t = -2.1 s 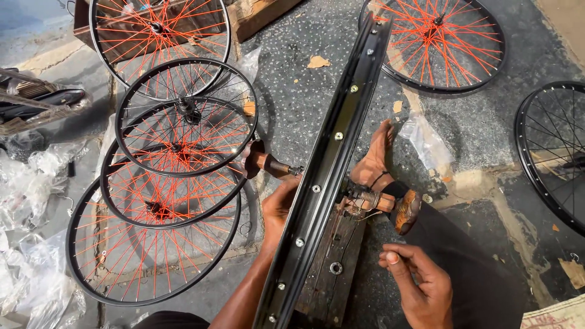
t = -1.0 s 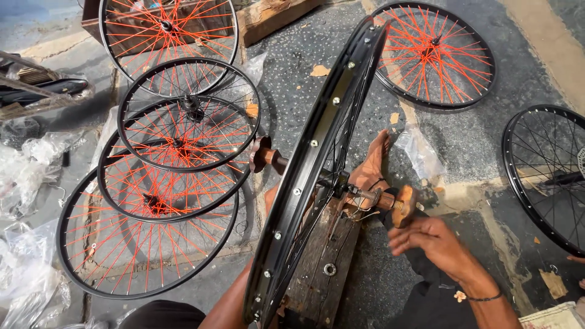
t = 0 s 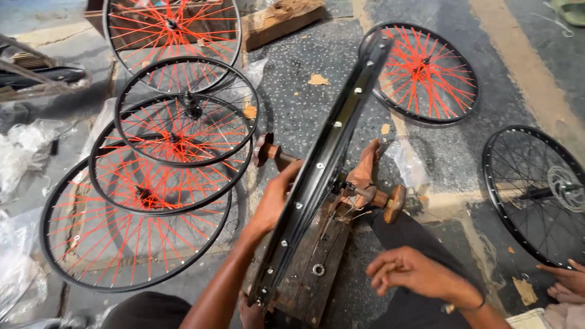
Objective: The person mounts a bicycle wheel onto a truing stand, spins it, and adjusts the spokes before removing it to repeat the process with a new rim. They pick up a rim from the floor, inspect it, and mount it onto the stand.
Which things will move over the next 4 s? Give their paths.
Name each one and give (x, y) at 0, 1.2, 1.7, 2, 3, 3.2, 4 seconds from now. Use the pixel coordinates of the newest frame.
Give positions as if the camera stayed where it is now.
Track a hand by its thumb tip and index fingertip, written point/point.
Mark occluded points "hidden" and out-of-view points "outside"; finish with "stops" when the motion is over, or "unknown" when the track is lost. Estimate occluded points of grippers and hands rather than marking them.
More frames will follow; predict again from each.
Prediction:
rusty truing stand screw knob: (394, 204) (385, 203) (386, 207) (385, 197) (391, 196) (385, 196) (390, 202)
left hand: (308, 190)/(309, 164) (273, 130)/(274, 135) (274, 122)/(267, 134) (274, 119)/(267, 128) (278, 117)/(271, 130) stops
right hand: (388, 261)/(375, 258) (381, 195)/(388, 185) (385, 174)/(381, 183) (376, 188)/(383, 173) (390, 181)/(392, 173) (387, 182)/(387, 177) (388, 177)/(383, 184)

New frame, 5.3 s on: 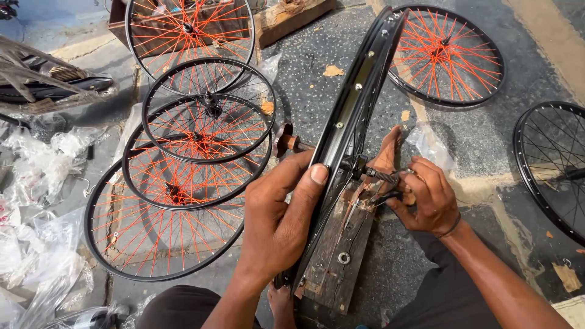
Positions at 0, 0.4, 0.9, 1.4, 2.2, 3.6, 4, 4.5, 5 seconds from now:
left hand: (318, 167)/(325, 156) (315, 169)/(323, 154) (320, 161)/(330, 152) (319, 157)/(331, 148) (316, 151)/(327, 144) (316, 150)/(327, 141) (321, 145)/(331, 133) (298, 178)/(306, 147) (267, 274)/(264, 260)
right hand: (402, 178)/(411, 160) (408, 159)/(399, 168) (406, 162)/(400, 173) (402, 160)/(397, 175) (403, 158)/(397, 171) (394, 173)/(402, 167) (400, 159)/(396, 179) (399, 159)/(392, 176) (407, 153)/(395, 167)

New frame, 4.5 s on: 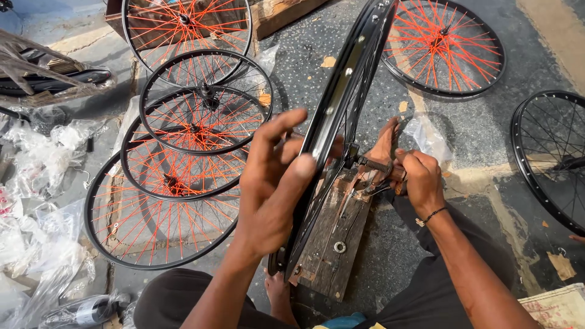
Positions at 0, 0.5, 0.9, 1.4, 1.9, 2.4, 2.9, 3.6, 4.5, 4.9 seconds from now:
black-spoked bicycle wheel: (338, 149) (336, 145) (340, 143) (333, 150) (326, 149) (312, 148) (331, 151) (335, 152) (338, 158) (346, 160)
round metal spoke wrench: (339, 247) (339, 247) (339, 247) hidden hidden hidden hidden hidden (304, 213) (306, 216)
left hand: (295, 165)/(305, 135) (269, 262)/(267, 248) (294, 271)/(282, 248) (286, 259)/(284, 250) (294, 274)/(293, 262) (304, 270)/(286, 246) (302, 261)/(287, 250) (302, 267)/(291, 258) (286, 254)/(266, 217) (285, 255)/(272, 224)
right hand: (402, 151)/(395, 168) (410, 145)/(399, 159) (366, 227)/(364, 228) (345, 257)/(345, 245) (334, 217)/(351, 235) (324, 211)/(345, 232) (327, 214)/(349, 231) (330, 214)/(350, 232) (303, 235)/(314, 208) (300, 236)/(313, 215)

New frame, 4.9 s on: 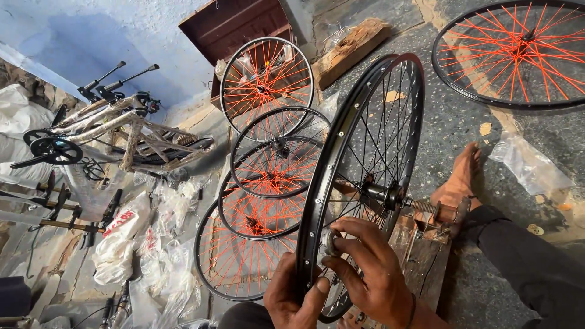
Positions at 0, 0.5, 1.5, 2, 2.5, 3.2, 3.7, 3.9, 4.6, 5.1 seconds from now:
black-spoked bicycle wheel: (370, 190) (362, 190) (352, 188) (359, 191) (327, 213) (312, 220) (302, 226) (302, 228) (302, 239) (294, 236)
left hand: (323, 281)/(311, 253) (322, 275)/(305, 244) (330, 261)/(306, 240) (332, 264)/(306, 237) (316, 289)/(301, 257) (296, 309)/(281, 267) (287, 306)/(267, 266) (289, 307)/(273, 271) (290, 313)/(268, 281) (295, 311)/(281, 272)
right hand: (327, 261)/(336, 241) (321, 262)/(302, 234) (334, 248)/(306, 222) (344, 231)/(350, 212) (317, 276)/(292, 238) (321, 258)/(323, 241) (324, 267)/(308, 240) (316, 273)/(302, 252) (308, 276)/(316, 256) (294, 291)/(304, 261)

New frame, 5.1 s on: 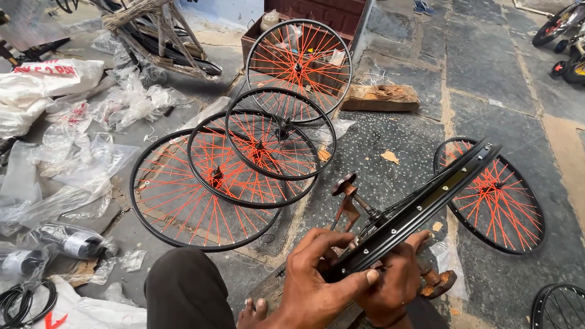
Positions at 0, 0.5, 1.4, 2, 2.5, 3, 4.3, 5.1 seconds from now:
black-spoked bicycle wheel: (398, 219) (401, 220) (412, 218) (412, 219) (418, 212) (420, 213) (445, 209) (378, 234)
round metal spoke wrench: hidden hidden (408, 262) hidden hidden hidden hidden outside
left hand: (371, 280)/(356, 240) (368, 283)/(359, 244) (383, 288)/(368, 227) (385, 276)/(373, 240) (383, 276)/(373, 234) (394, 273)/(383, 229) (411, 273)/(393, 240) outside/(303, 322)
right hand: (364, 263)/(381, 243) (379, 264)/(382, 231) (397, 269)/(407, 258) (384, 268)/(377, 236) (377, 264)/(375, 231) (397, 263)/(405, 245) (400, 251)/(400, 226) outside

